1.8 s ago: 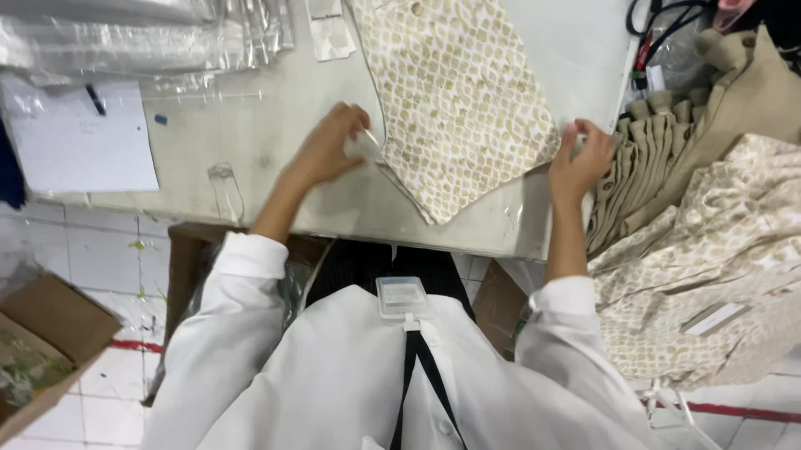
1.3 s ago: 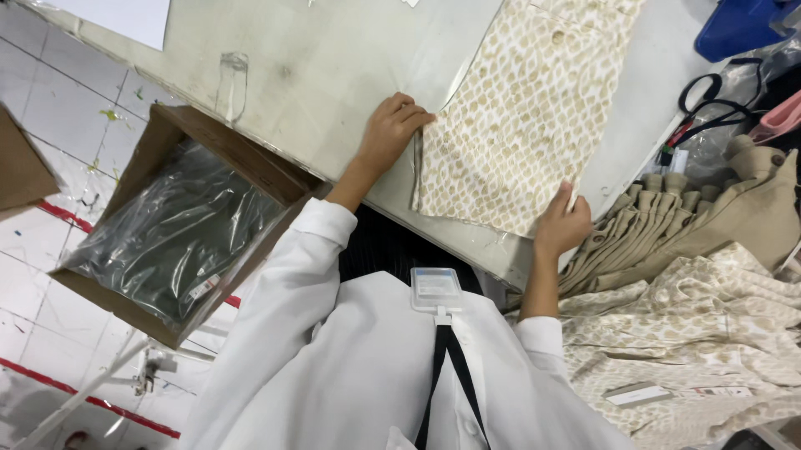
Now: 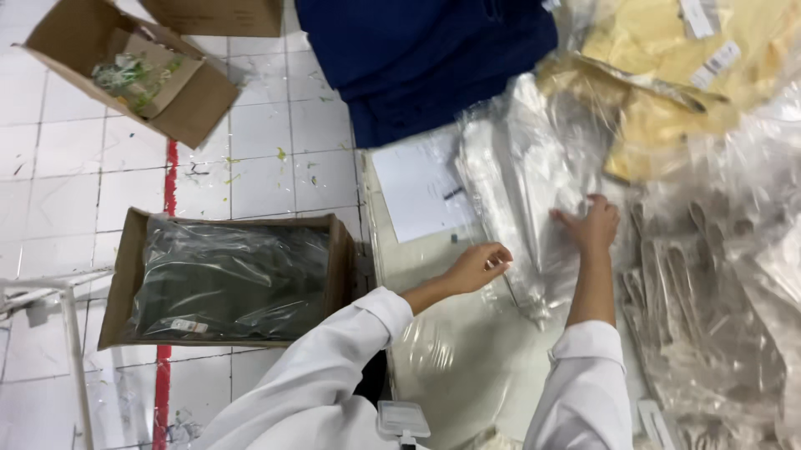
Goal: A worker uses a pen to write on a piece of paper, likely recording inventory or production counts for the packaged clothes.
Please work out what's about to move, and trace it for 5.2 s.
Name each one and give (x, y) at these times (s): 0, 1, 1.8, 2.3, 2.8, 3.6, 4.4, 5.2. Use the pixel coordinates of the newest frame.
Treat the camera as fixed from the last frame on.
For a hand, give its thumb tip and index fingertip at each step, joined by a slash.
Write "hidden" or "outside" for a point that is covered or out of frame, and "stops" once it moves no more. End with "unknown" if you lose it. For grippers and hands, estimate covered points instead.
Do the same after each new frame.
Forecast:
cream and tan patterned shorts: (488, 441) (488, 441) (488, 441) (488, 441) (488, 441) outside outside outside
clear plastic garment bag: (532, 188) (526, 177) (526, 395) outside outside outside outside outside
left hand: (504, 270)/(507, 264) (467, 219)/(458, 185) (452, 286)/(453, 299) (534, 432)/outside outside outside outside outside
right hand: (555, 212)/(589, 198) (535, 217)/(556, 212) outside outside outside outside outside outside

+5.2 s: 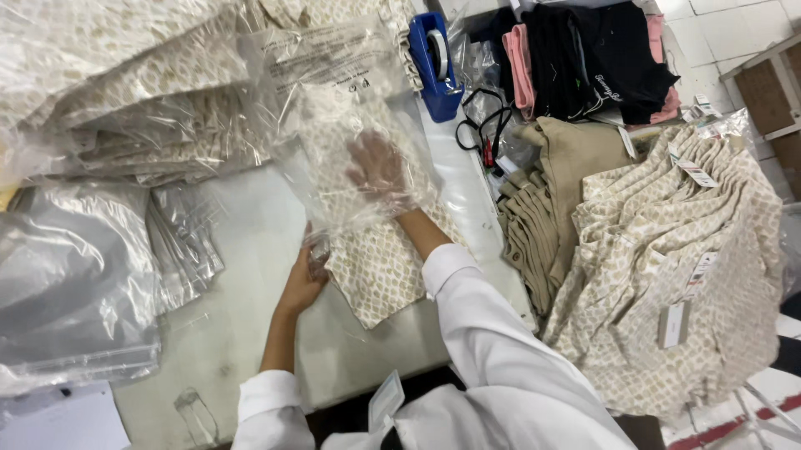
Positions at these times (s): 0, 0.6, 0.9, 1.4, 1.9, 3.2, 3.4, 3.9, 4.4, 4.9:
cream and tan patterned shorts: (369, 206) (397, 221) (396, 246) (384, 231) (385, 233) (375, 246) (364, 235) (379, 255) (399, 254) (399, 254)
clear plastic garment bag: (344, 125) (385, 197) (377, 244) (394, 250) (375, 250) (367, 254) (362, 248) (376, 267) (394, 256) (400, 279)
left hand: (333, 282)/(314, 232) (389, 360)/(359, 321) (403, 417)/(359, 386) (394, 435)/(365, 385) (387, 435)/(358, 398) (348, 367)/(328, 335) (361, 369)/(346, 334) (330, 350)/(301, 342) (361, 383)/(358, 382) (356, 402)/(364, 397)
right hand: (366, 190)/(374, 152) (375, 225)/(389, 196) (376, 295)/(395, 264) (437, 283)/(455, 248) (366, 319)/(364, 287) (375, 323)/(394, 295) (400, 302)/(425, 275) (456, 309)/(478, 299) (514, 333)/(523, 322) (361, 425)/(362, 416)

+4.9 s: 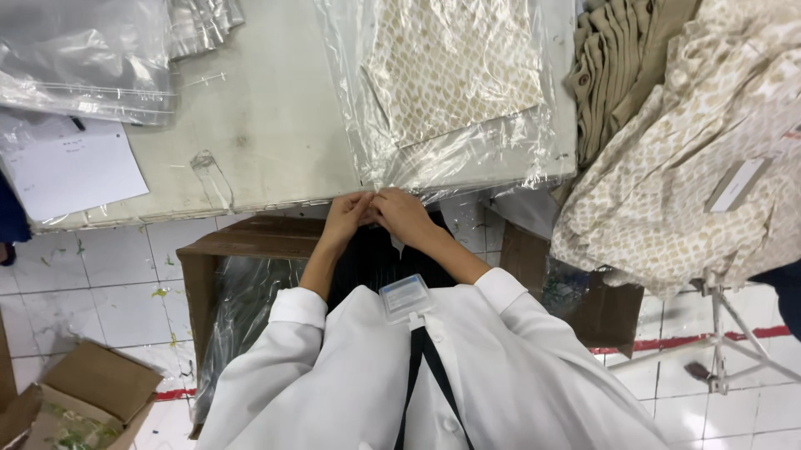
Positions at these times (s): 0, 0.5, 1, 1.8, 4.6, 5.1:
cream and tan patterned shorts: (457, 56) (457, 56) (457, 56) (434, 6) hidden hidden
clear plastic garment bag: (448, 75) (446, 80) (446, 40) outside hidden hidden
cream and tan patterned shorts: (713, 181) (713, 181) (713, 181) (713, 181) (787, 143) (777, 135)
left hand: (375, 199)/(383, 200) (338, 167)/(317, 128) (365, 154)/(380, 140) (345, 123)/(332, 113) unknown
right hand: (377, 222)/(378, 215) (629, 225)/(632, 218) (557, 119)/(536, 126) (493, 89)/(508, 71) outside outside

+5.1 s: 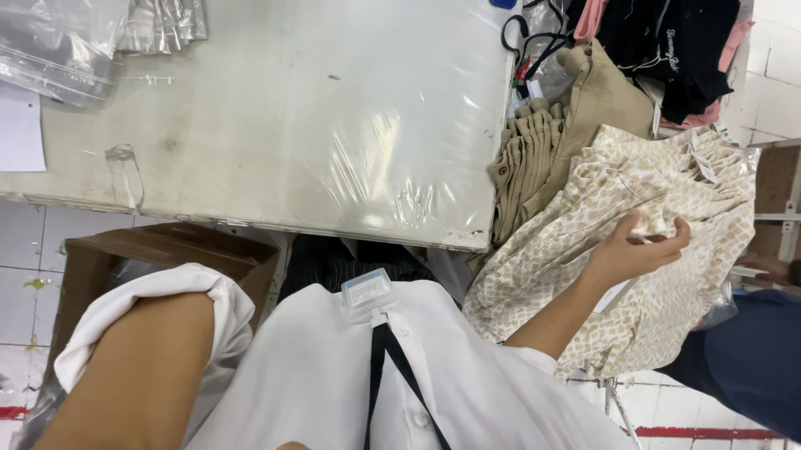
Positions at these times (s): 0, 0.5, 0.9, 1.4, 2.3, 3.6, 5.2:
cream and tan patterned shorts: (645, 256) (513, 188) (317, 134) (339, 143) (353, 113) (311, 215) (331, 110)
right hand: (647, 220)/(669, 226) (469, 152)/(472, 162) (344, 169)/(355, 147) (339, 91)/(341, 88) (361, 82)/(361, 78) (554, 252)/(596, 261) (512, 100)/(500, 114)

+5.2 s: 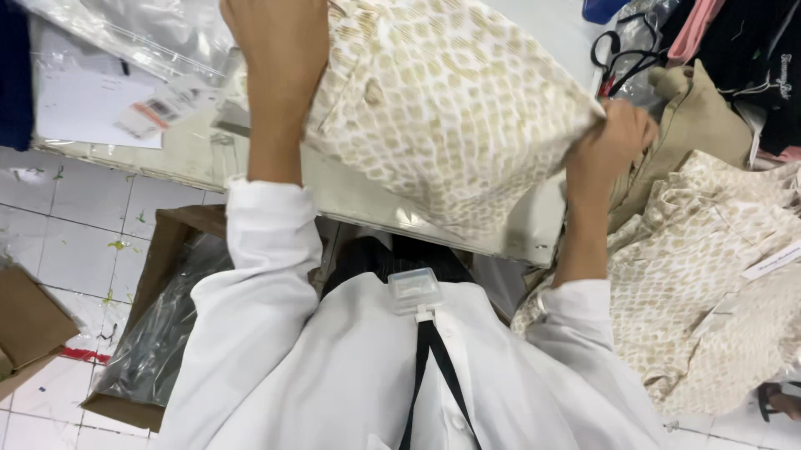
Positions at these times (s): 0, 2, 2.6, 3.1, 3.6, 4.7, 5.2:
cream and tan patterned shorts: (444, 112) (444, 69) (466, 102) (454, 93) (470, 95) (470, 95) (488, 105)
right hand: (612, 115)/(595, 128) (427, 212)/(427, 204) (513, 171)/(531, 170) (455, 122)/(478, 109) outside outside (482, 40)/(475, 23)

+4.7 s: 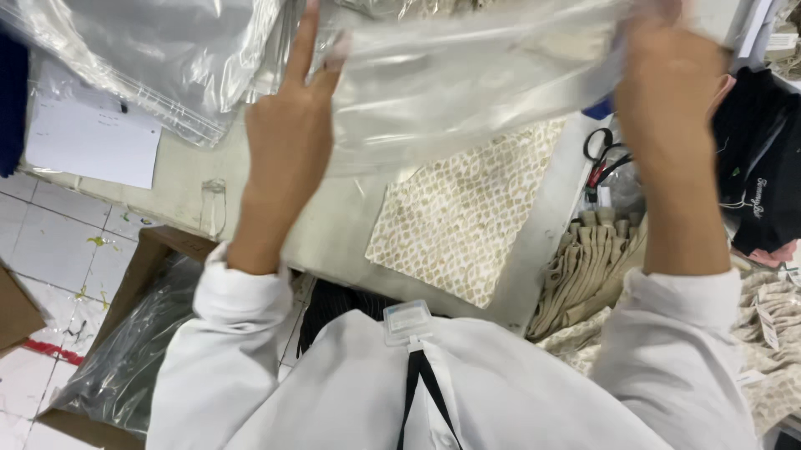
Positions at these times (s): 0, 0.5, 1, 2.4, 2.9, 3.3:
cream and tan patterned shorts: (466, 212) (479, 202) (456, 234) (399, 228) (400, 234) (410, 228)
clear plastic garment bag: (469, 87) (642, 23) (606, 73) (533, 148) (525, 139) (535, 135)
left hand: (290, 108)/(340, 81) (543, 9)/outside (535, 5)/outside (378, 175)/(378, 170) (377, 162)/(377, 163) (395, 190)/(395, 191)
right hand: (606, 70)/(601, 105) (481, 139)/(476, 126) (480, 206)/(493, 200) (449, 179)/(464, 168) (416, 161)/(438, 170) (427, 153)/(445, 169)

